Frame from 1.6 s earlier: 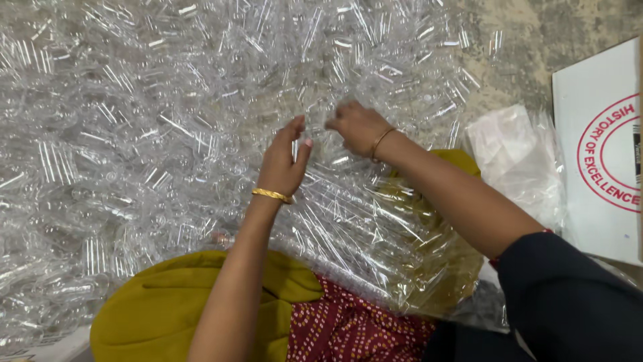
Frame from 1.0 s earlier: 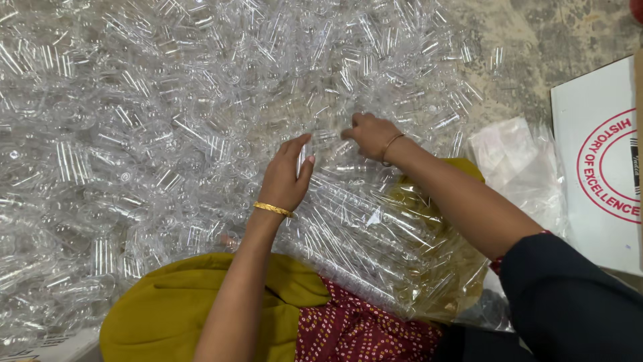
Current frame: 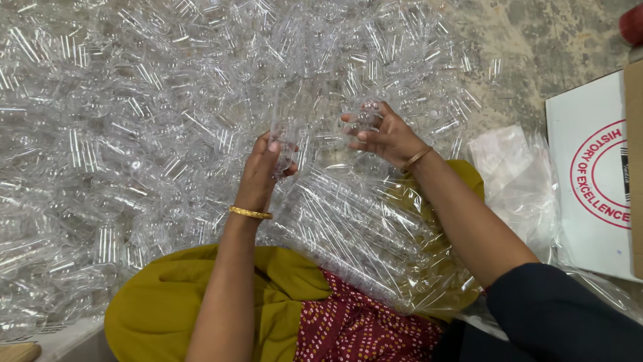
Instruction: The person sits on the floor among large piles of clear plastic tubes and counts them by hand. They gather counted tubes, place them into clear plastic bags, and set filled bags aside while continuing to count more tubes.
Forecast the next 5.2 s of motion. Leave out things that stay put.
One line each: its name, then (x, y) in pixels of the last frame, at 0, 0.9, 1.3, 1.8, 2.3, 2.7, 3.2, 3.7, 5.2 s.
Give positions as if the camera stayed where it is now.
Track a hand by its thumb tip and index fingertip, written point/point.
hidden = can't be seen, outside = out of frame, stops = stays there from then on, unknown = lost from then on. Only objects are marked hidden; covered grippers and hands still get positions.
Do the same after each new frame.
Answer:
long stack of clear plastic tubes: (289, 113) (295, 122) (289, 105) (292, 105) (323, 116) (321, 108) (325, 149) (324, 151) (328, 156)
short clear plastic tube: (360, 119) (309, 96) hidden hidden hidden hidden hidden hidden hidden
left hand: (274, 145)/(283, 133) (294, 176)/(279, 136) (289, 164)/(260, 126) (286, 168)/(268, 130) (296, 185)/(285, 145) (326, 155)/(307, 127) (302, 137)/(302, 106) (297, 133)/(309, 112) (307, 133)/(310, 114)
right hand: (362, 135)/(363, 106) (333, 131)/(306, 102) (320, 78)/(315, 48) (368, 52)/(355, 50) (390, 65)/(361, 54) (326, 203)/(332, 169) (339, 233)/(341, 187) (340, 234)/(343, 189) (347, 230)/(350, 182)

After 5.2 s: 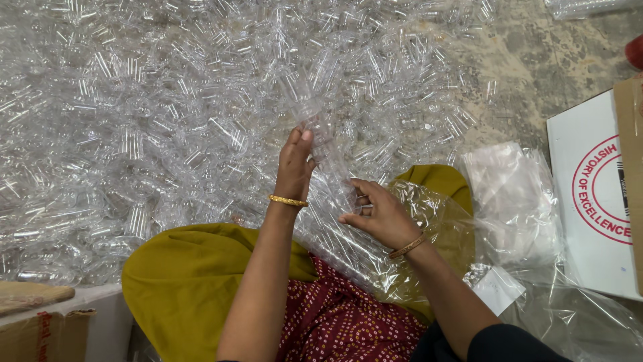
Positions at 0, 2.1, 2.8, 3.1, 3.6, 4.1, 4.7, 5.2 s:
long stack of clear plastic tubes: (327, 156) (288, 72) (265, 93) (260, 89) (345, 127) (349, 134) (328, 100) (324, 106)
short clear plastic tube: hidden hidden hidden (344, 150) (390, 63) (385, 71) hidden hidden
left hand: (308, 134)/(315, 121) (318, 154)/(289, 113) (312, 164)/(284, 127) (306, 159)/(276, 123) (334, 194)/(324, 152) (324, 200)/(317, 157) (317, 181)/(316, 169) (320, 183)/(324, 187)
right hand: (339, 221)/(346, 181) (547, 128)/(531, 121) (346, 140)/(331, 126) (342, 163)/(342, 141) (385, 80)/(391, 51) (371, 91)/(384, 53) (328, 188)/(335, 153) (331, 198)/(334, 160)

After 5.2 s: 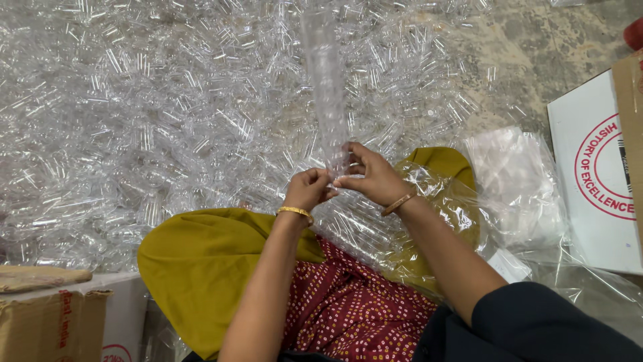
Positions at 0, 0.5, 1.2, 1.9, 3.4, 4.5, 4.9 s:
long stack of clear plastic tubes: (328, 96) (317, 130) (318, 155) (349, 116) (326, 106) (317, 145) (320, 147)
left hand: (326, 172)/(329, 175) (316, 125)/(299, 110) (296, 128)/(305, 120) (279, 139)/(275, 116) (304, 157)/(303, 163) (301, 134)/(305, 116) (292, 130)/(305, 117)
right hand: (337, 184)/(339, 148) (333, 204)/(336, 167) (333, 212)/(337, 181) (347, 181)/(355, 145) (325, 184)/(337, 129) (328, 211)/(335, 155) (332, 210)/(338, 155)

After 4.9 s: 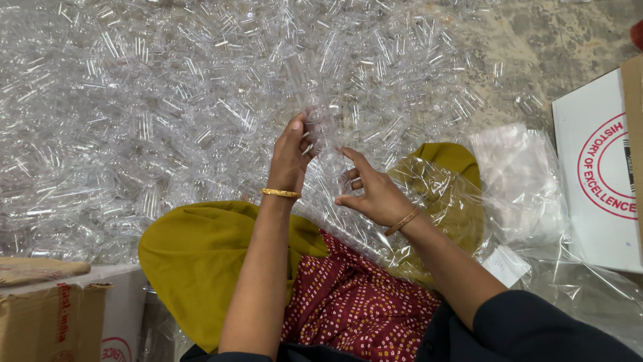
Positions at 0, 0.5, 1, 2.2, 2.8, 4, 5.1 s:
long stack of clear plastic tubes: (325, 141) (371, 109) (545, 210) (401, 166) hidden hidden hidden
clear plastic bag of stacked tubes: (377, 221) (377, 221) (361, 204) (395, 199) (390, 195) outside (467, 171)
left hand: (296, 122)/(309, 110) (321, 135)/(326, 126) (461, 237)/(470, 225) (564, 277)/(576, 258) (543, 211)/(573, 182) outside (388, 217)/(385, 184)
right hand: (335, 205)/(342, 149) (374, 197)/(395, 139) (546, 274)/(574, 237) (458, 214)/(466, 192) (554, 176)/(536, 155) outside (495, 245)/(555, 236)

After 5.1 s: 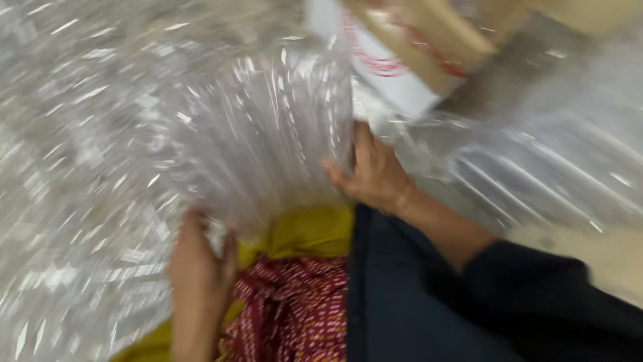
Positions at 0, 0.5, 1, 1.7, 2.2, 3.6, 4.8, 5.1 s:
clear plastic bag of stacked tubes: (261, 136) outside outside outside hidden hidden hidden hidden
left hand: (235, 226)/(207, 205) (282, 169)/(301, 125) (272, 161)/(286, 131) (212, 236)/(227, 211) (90, 337)/(77, 280) outside (89, 349)/(62, 322) outside
right hand: (331, 165)/(357, 123) outside outside (391, 60)/(401, 39) (196, 215)/(187, 208) (211, 294)/(174, 302) (182, 229)/(149, 212) (231, 261)/(206, 270)

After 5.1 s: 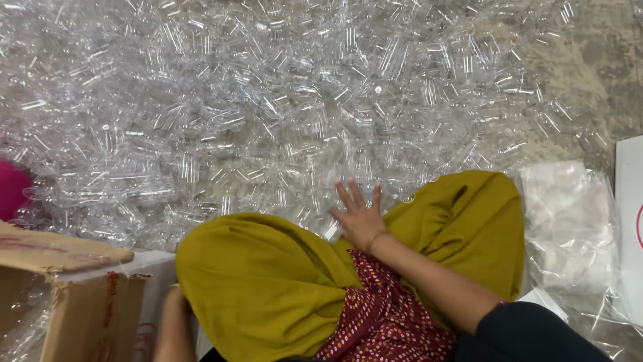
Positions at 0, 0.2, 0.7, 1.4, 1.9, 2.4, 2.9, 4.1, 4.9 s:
short clear plastic tube: hidden hidden hidden (349, 187) (357, 187) (372, 188) (377, 189) hidden hidden
short clear plastic tube: hidden hidden hidden (322, 181) (318, 181) (308, 167) (305, 165) hidden hidden
left hand: (218, 254)/(226, 260) (221, 213)/(241, 206) (289, 157)/(289, 148) (314, 160)/(315, 165) (300, 150)/(305, 176) (314, 165)/(310, 161) (313, 164)/(313, 144) (327, 240)/(324, 233) (209, 189)/(210, 185)
right hand: (352, 229)/(333, 214) (368, 195)/(344, 173) (345, 151)/(325, 134) (363, 169)/(349, 178) (370, 164)/(352, 179) (384, 165)/(365, 176) (388, 166)/(371, 176) (482, 185)/(472, 202) (405, 207)/(405, 185)

